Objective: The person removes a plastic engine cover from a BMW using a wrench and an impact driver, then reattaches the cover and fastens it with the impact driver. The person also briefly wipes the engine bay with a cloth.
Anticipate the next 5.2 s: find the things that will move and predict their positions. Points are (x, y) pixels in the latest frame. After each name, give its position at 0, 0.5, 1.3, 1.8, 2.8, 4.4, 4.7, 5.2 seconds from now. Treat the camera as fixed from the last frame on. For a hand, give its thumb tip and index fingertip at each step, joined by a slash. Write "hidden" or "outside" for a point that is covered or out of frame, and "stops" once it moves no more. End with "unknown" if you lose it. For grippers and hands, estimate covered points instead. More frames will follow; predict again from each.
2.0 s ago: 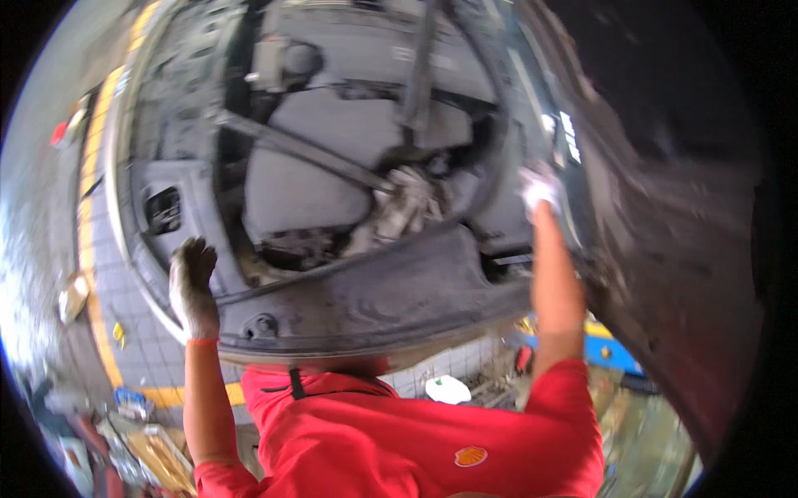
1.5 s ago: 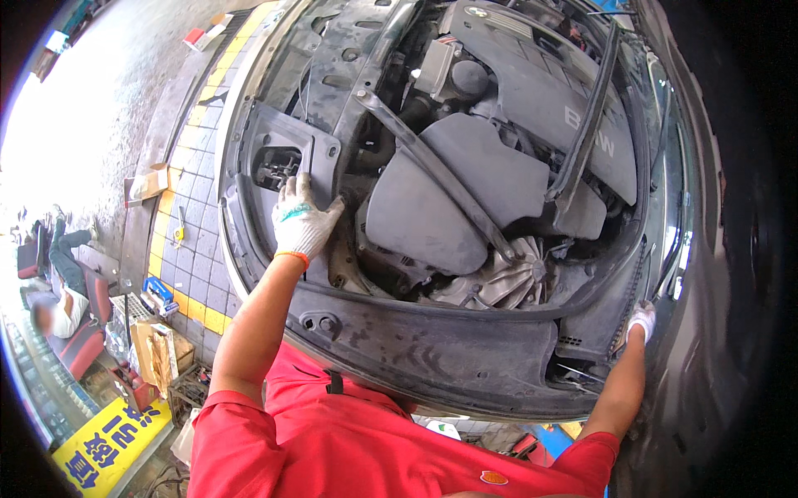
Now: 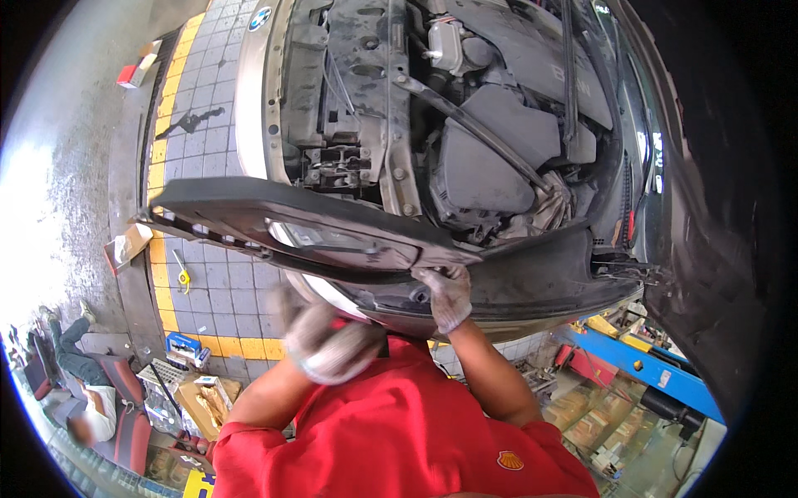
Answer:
black plastic cover panel with cutout: (327, 234) (342, 324) (368, 336) (335, 245) (363, 178) hidden hidden hidden
left hand: (363, 331)/(348, 315) (199, 338)/(258, 323) (260, 370)/(277, 348) (247, 293)/(239, 277) (159, 307)/(158, 310) (128, 107)/(131, 110) (132, 83)/(135, 85) (165, 9)/(166, 10)
right hand: (417, 271)/(424, 248) (436, 274)/(433, 272) (433, 270)/(437, 257) (414, 251)/(421, 233) (430, 196)/(428, 209) unknown

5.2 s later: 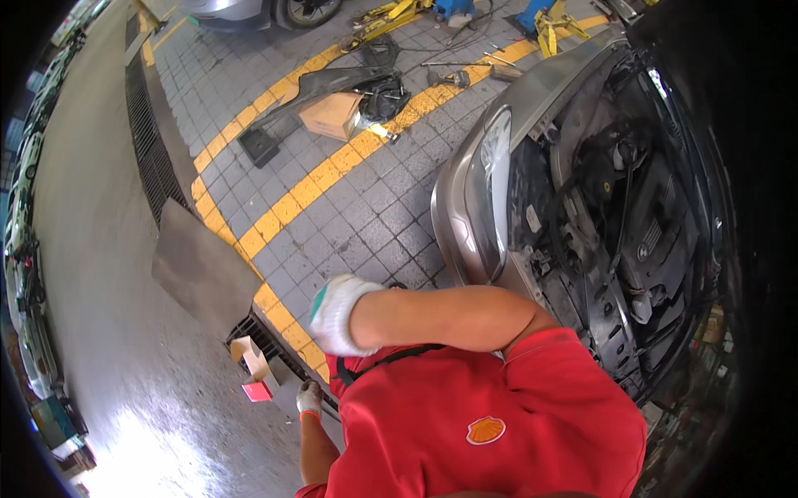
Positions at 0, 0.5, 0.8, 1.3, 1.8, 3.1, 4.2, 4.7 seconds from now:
small work light: (380, 132) (380, 132) (380, 132) (380, 132) (380, 132) (390, 141) (385, 78) (372, 82)
left hand: (314, 382)/(314, 381) (257, 244)/(256, 252) (263, 151)/(264, 153) (308, 113)/(306, 117) (350, 87)/(347, 97) (396, 148)/(396, 158) (385, 92)/(387, 98) (374, 97)/(376, 102)
right hand: (347, 338)/(346, 331) (376, 173)/(387, 178) (379, 104)/(385, 113) (419, 37)/(425, 48) (416, 34)/(417, 44) (404, 94)/(406, 102) (393, 94)/(395, 92) (384, 98)/(386, 98)

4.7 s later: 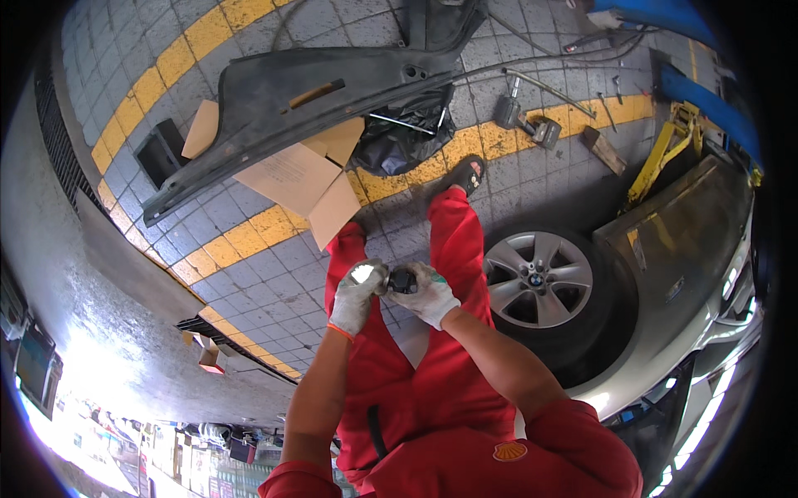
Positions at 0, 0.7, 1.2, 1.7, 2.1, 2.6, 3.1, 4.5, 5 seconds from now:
small work light: (387, 278) (394, 270) (413, 266) (389, 247) (274, 192) (274, 192) (274, 192) hidden hidden
left hand: (378, 271)/(379, 262) (383, 265)/(382, 252) (404, 261)/(406, 257) (379, 239)/(380, 237) (300, 205)/(288, 211) (276, 337)/(274, 332) (228, 222)/(227, 224) (436, 465)/(443, 459) (443, 448)/(455, 444)
right hand: (394, 295)/(400, 270) (391, 285)/(402, 258) (404, 279)/(417, 255) (411, 277)/(418, 256) (439, 277)/(434, 270) (533, 298)/(527, 286) (433, 393)/(433, 385) (264, 409)/(261, 406) (270, 440)/(264, 438)

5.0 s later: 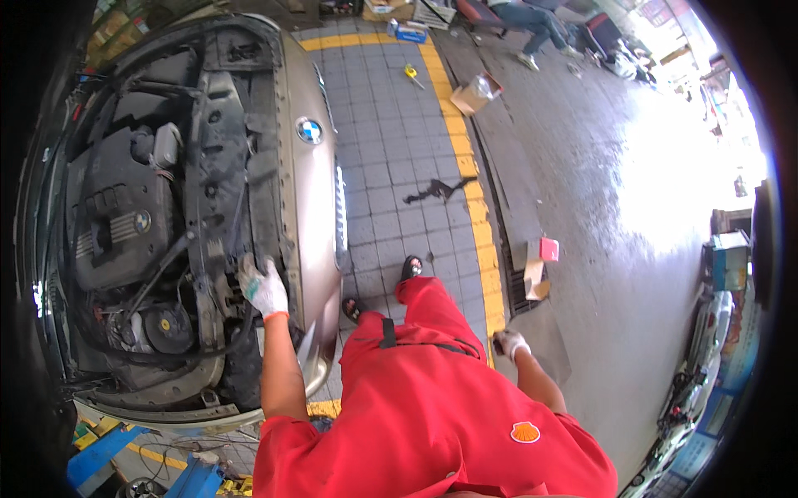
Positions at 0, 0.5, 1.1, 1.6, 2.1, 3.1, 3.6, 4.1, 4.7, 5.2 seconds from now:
left hand: (268, 258)/(249, 255) (254, 218)/(239, 230) (277, 79)/(261, 85) (235, 85)/(219, 99) (228, 44)/(216, 59) (195, 71)/(197, 79) (200, 46)/(206, 50) (200, 45)/(205, 49) (199, 36)/(198, 51) outside
right hand: (496, 339)/(498, 344) (486, 224)/(487, 232) (492, 185)/(490, 187) (451, 87)/(457, 84) outside (268, 19)/(267, 22) (224, 54)/(225, 56) (231, 44)/(232, 45) (239, 17)/(240, 19) outside

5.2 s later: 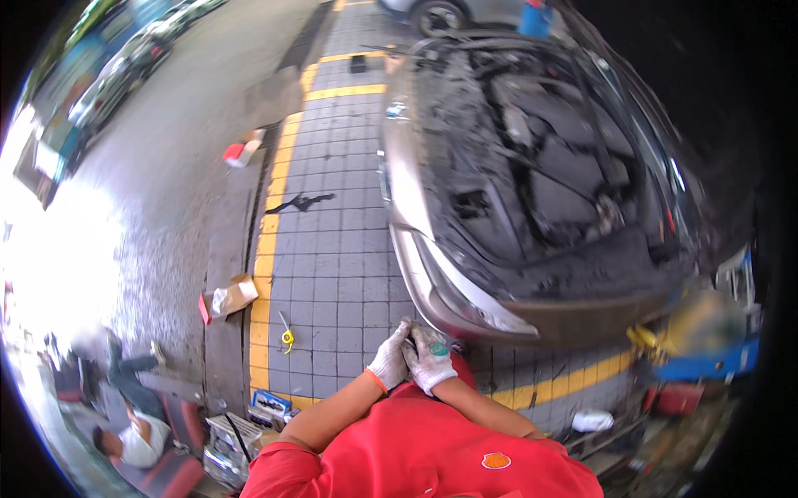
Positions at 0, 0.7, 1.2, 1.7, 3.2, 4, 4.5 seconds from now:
left hand: (406, 323)/(428, 330) (247, 189)/(259, 189) (239, 191)/(241, 197) (243, 136)/(241, 142) (266, 81)/(263, 84) (307, 48)/(303, 52) outside/(366, 1)
right hand: (404, 346)/(409, 331) (243, 187)/(242, 186) (261, 91)/(260, 95) (240, 11)/(233, 12) outside outside (375, 7)/(374, 11)

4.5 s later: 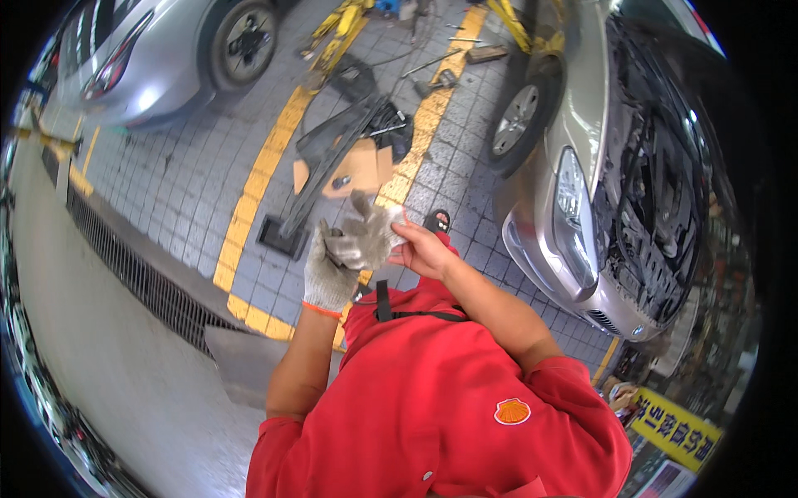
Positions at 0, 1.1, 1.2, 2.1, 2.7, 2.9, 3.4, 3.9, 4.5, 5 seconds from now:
cordless impact driver: (435, 85) (435, 85) (435, 85) (435, 85) (436, 85) (437, 91) (453, 71) (475, 45) (504, 22) (593, 82)
small metal socket: hidden (489, 77) (486, 72) (483, 50) (437, 70) (425, 76) (401, 89) (433, 42) hidden hidden
left hand: (315, 228)/(332, 224) (500, 77)/(493, 83) (499, 74)/(492, 80) (491, 48)/(486, 54) (415, 82)/(411, 89) (411, 88)/(410, 92) (410, 89)/(412, 91) (441, 41)/(440, 44) outside (593, 52)/(592, 56)
right hand: (397, 221)/(385, 222) (486, 79)/(480, 82) (486, 72)/(479, 73) (455, 69)/(448, 73) (440, 88)/(431, 84) (436, 93)/(431, 92) (451, 71)/(443, 76) (473, 45)/(461, 47) (501, 22)/(501, 22) (579, 80)/(581, 81)

